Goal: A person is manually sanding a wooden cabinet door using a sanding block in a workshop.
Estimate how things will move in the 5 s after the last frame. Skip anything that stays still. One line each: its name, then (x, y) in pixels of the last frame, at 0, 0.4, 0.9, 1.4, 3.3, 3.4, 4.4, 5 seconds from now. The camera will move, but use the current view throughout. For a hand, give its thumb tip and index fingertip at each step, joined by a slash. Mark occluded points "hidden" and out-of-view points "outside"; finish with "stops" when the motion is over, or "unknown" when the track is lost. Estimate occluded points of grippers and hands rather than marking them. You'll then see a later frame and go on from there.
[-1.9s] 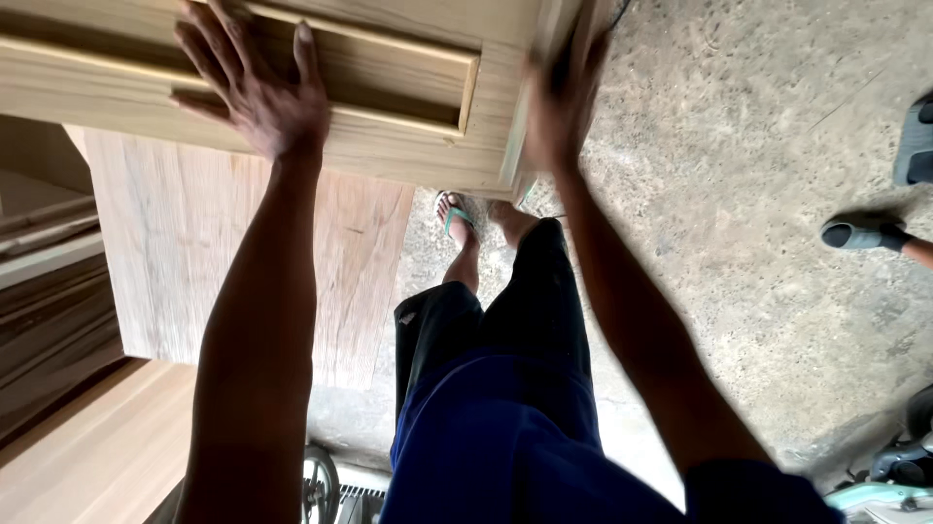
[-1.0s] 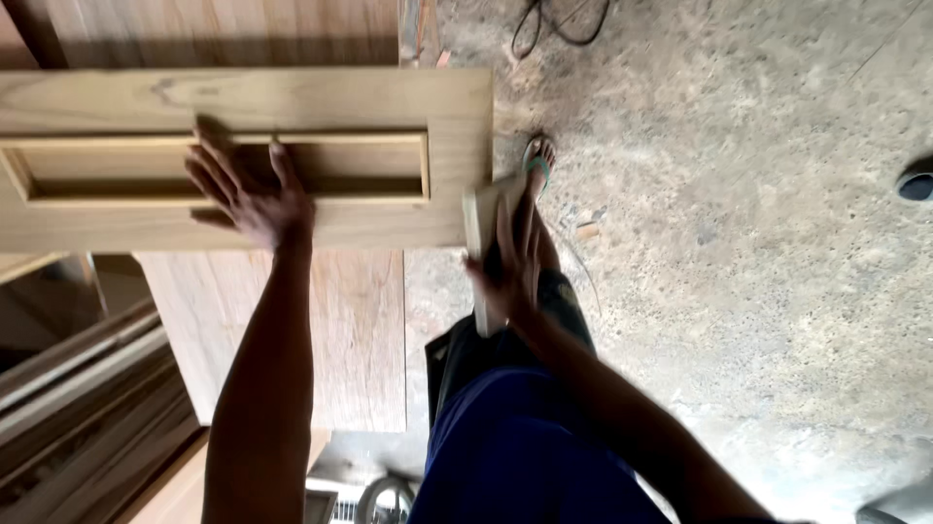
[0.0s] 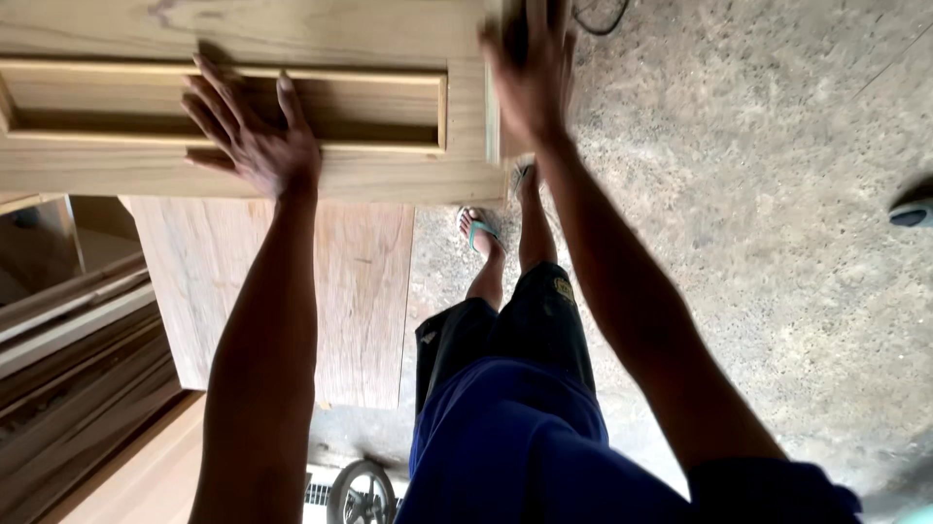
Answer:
wooden sanding block: (518, 58) (514, 184) (515, 251) (512, 243) (515, 44) (516, 143) (502, 151) (517, 45)
left hand: (286, 83)/(198, 74) (288, 84)/(204, 76) (288, 83)/(207, 78) (283, 79)/(199, 73) (290, 91)/(203, 82) (286, 82)/(199, 78) (243, 118)/(164, 154) (249, 124)/(168, 146)
right hand: (474, 53)/outside (473, 199)/(526, 142) (477, 240)/(518, 182) (474, 225)/(522, 176) (520, 34)/(518, 49) (479, 110)/(542, 59) (465, 140)/(512, 72) (484, 36)/outside

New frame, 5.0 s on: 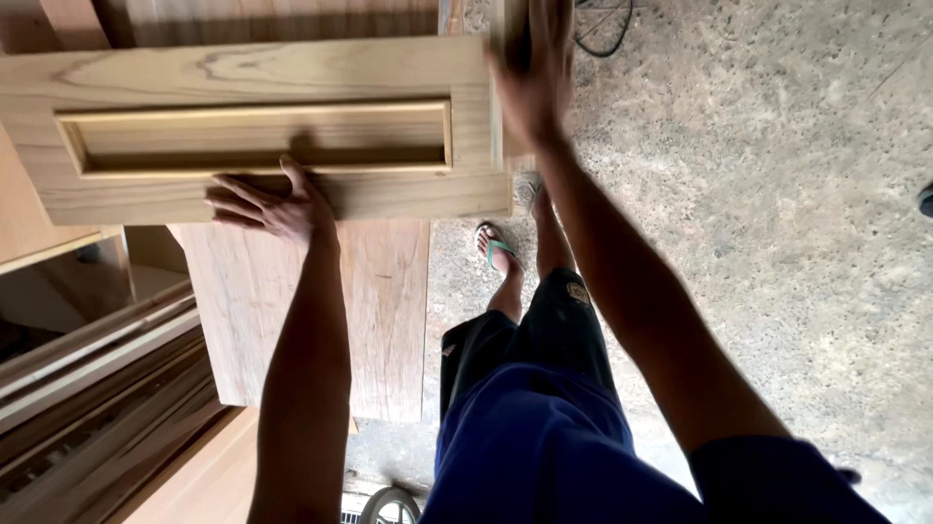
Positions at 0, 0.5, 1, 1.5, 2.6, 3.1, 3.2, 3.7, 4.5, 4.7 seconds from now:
wooden sanding block: (522, 70) (601, 293) (716, 180) (740, 72) (510, 38) (551, 25) (566, 29) (568, 24) outside outside
left hand: (285, 156)/(216, 178) (301, 151)/(225, 181) (538, 148)/(507, 151) (512, 144)/(505, 144) (528, 111)/(533, 106) (536, 179)/(523, 169) (531, 165)/(518, 167) (529, 159)/(519, 167) (526, 164)/(521, 171) (522, 168)/(522, 174)
right hand: (491, 64)/(530, 10) (593, 277)/(589, 261) (739, 144)/(679, 153) (762, 28)/(695, 83) (543, 76)/(477, 33) (582, 78)/(517, 50) (579, 71)/(524, 8) (582, 70)/(532, 15) (582, 39)/outside (565, 20)/outside

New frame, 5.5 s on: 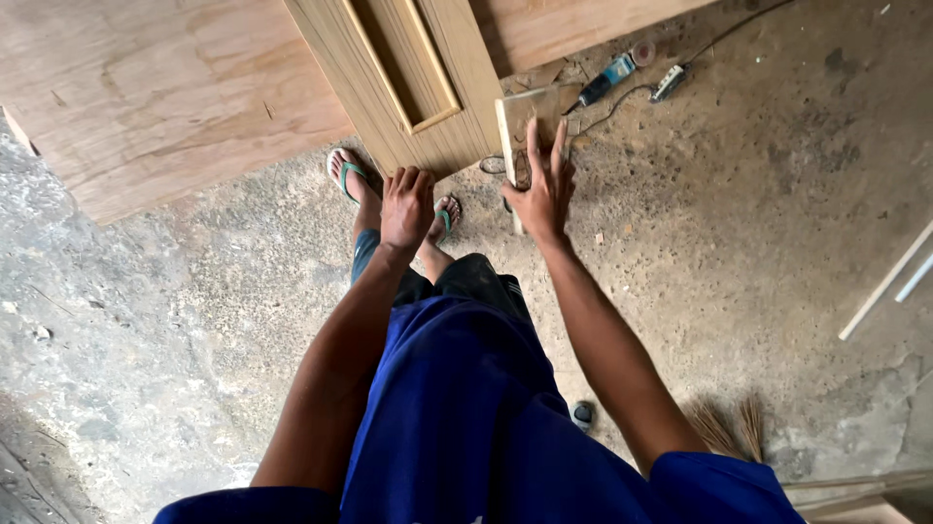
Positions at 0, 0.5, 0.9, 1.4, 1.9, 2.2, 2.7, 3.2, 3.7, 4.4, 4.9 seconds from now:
wooden sanding block: (534, 156) (537, 149) (530, 166) (500, 169) (452, 201) (459, 199) (433, 206) (430, 198) (442, 215) (456, 217) (406, 216)
left hand: (431, 186)/(431, 188) (428, 187)/(426, 193) (431, 200)/(424, 193) (411, 231)/(411, 211) (399, 241)/(406, 231) (342, 169)/(347, 159) (333, 91)/(284, 25) (331, 91)/(287, 17) (328, 93)/(290, 18) (333, 90)/(288, 17) (325, 93)/(285, 18)
right hand: (511, 184)/(529, 127) (522, 170)/(532, 114) (515, 192)/(524, 138) (475, 211)/(478, 158) (449, 221)/(454, 174) (450, 218)/(457, 169) (424, 231)/(414, 188) (433, 226)/(445, 179) (425, 228)/(438, 188) (433, 234)/(452, 194) (407, 230)/(420, 190)

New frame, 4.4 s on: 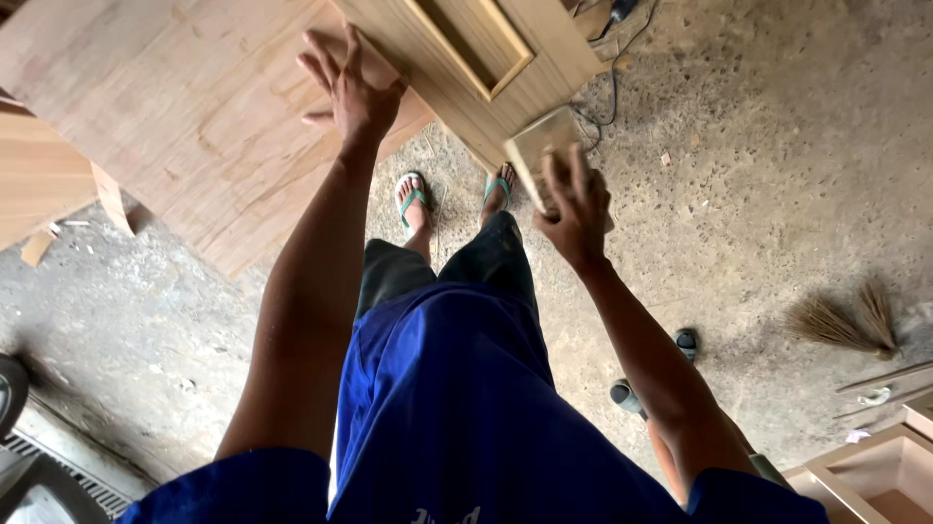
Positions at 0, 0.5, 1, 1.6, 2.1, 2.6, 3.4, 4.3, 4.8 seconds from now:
wooden cabinet door: (442, 9) (442, 9) (442, 9) (442, 9) (442, 9) (442, 9) (442, 9) (442, 9) outside
wooden sanding block: (557, 175) (503, 190) (515, 214) (553, 133) (574, 101) (558, 125) (578, 177) (631, 44) outside
left hand: (404, 85)/(346, 24) (396, 91)/(342, 27) (407, 84)/(348, 18) (401, 69)/(337, 20) (407, 81)/(344, 31) (412, 71)/(341, 20) (420, 77)/(350, 21) (437, 112)/(383, 85) (529, 115)/(528, 130)
right hand: (534, 199)/(551, 152) (504, 204)/(515, 158) (522, 218)/(495, 205) (549, 112)/(581, 104) (556, 100)/(572, 106) (558, 127)/(595, 111) (550, 178)/(607, 154) (613, 97)/(622, 23) outside

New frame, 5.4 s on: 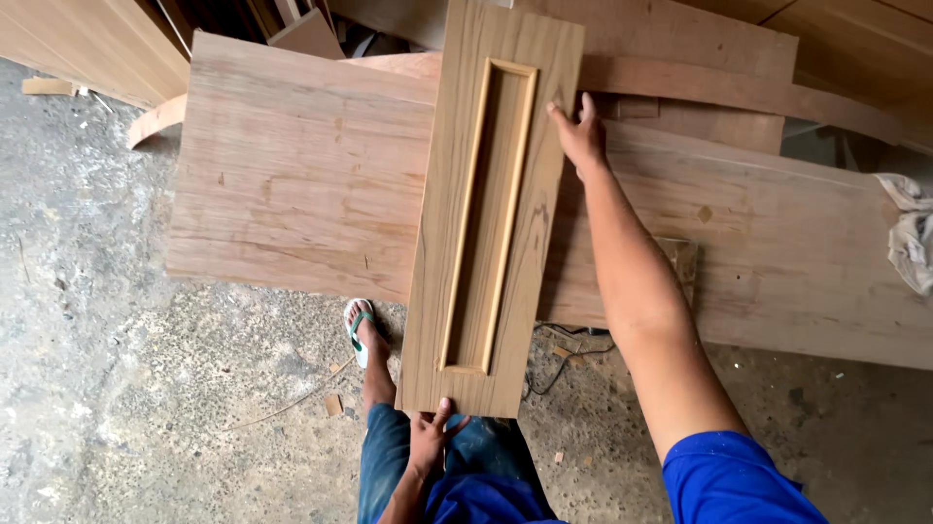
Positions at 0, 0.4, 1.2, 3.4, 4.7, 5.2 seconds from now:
wooden cabinet door: (488, 218) (503, 219) (447, 309) (505, 198) (515, 148) (515, 148)
left hand: (444, 397)/(447, 400) (433, 380)/(427, 371) (241, 327)/(264, 315) (456, 218)/(450, 162) unknown
right hand: (551, 107)/(589, 92) (608, 81)/(615, 71) (662, 393)/(669, 343) (466, 349)/(461, 360) outside outside

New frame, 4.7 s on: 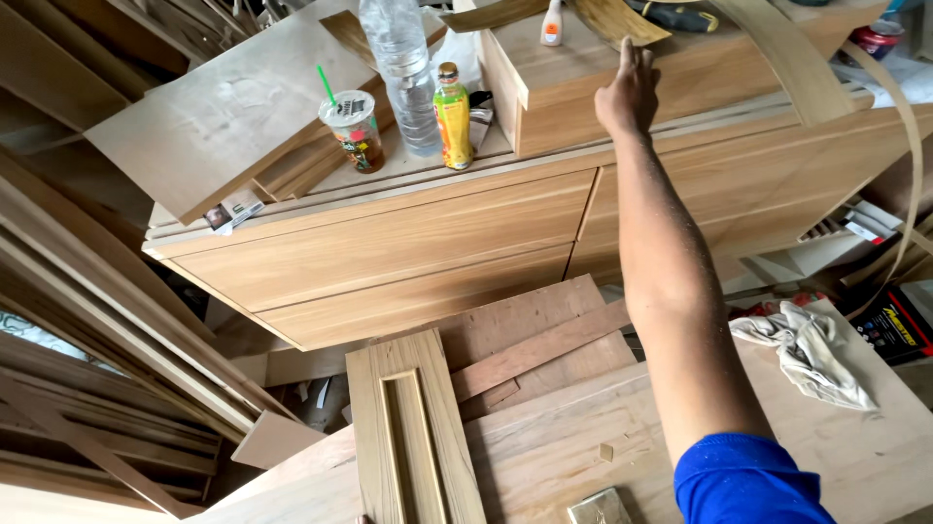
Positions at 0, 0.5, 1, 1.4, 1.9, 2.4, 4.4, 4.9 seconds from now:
curved wood veneer strip: (615, 20) outside (611, 233) outside outside outside (605, 41) (605, 41)
right hand: (618, 88)/(630, 38) (691, 12)/(697, 1) unknown

